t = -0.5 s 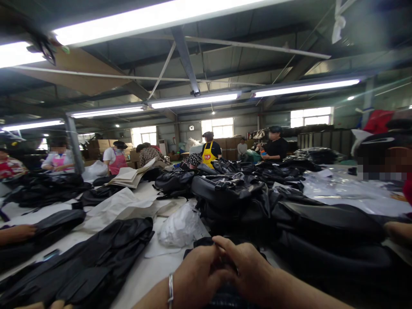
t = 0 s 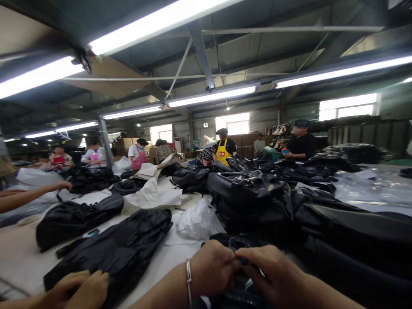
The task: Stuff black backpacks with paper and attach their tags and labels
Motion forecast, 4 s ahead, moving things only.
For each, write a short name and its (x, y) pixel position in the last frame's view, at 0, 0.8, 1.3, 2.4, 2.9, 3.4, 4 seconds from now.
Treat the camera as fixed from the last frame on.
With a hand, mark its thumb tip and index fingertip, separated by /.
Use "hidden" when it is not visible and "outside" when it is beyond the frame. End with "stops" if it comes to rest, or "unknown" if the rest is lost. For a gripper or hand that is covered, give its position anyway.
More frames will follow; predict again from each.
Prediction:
black backpack: (235, 290) (246, 275) (231, 249) (227, 246) (237, 248) (241, 253) (254, 266)
black and white hang tag: hidden (274, 227) (257, 235) (255, 237) hidden hidden (259, 228)
left hand: (237, 265)/(234, 287) (233, 244)/(235, 248) (237, 247)/(237, 240) (234, 249)/(237, 251) (230, 237)/(232, 239) (229, 234)/(230, 239) (233, 226)/(233, 232)
right hand: (248, 270)/(236, 260) (256, 242)/(253, 240) (244, 251)/(241, 252) (249, 251)/(245, 253) (258, 252)/(254, 247) (272, 255)/(263, 250) (265, 237)/(254, 222)

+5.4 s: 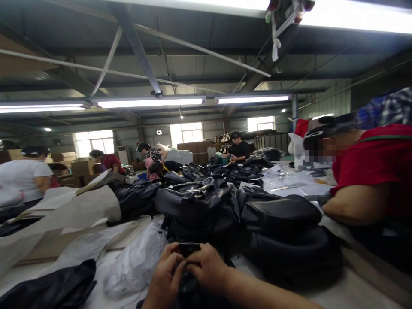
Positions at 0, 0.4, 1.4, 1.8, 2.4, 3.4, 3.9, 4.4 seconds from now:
black backpack: (196, 297) (195, 299) (194, 296) (194, 296) (192, 293) outside outside outside
black and white hang tag: (189, 248) (190, 250) (191, 248) (193, 252) hidden hidden (182, 256) (164, 229)
left hand: (184, 262)/(185, 268) (182, 265)/(184, 269) (191, 270)/(190, 285) unknown
right hand: (188, 270)/(184, 270) (190, 269)/(189, 272) (196, 266)/(197, 269) (197, 271)/(198, 276) (194, 280)/(193, 275) (186, 265)/(187, 272) (209, 254)/(206, 257) (222, 270)/(217, 272)

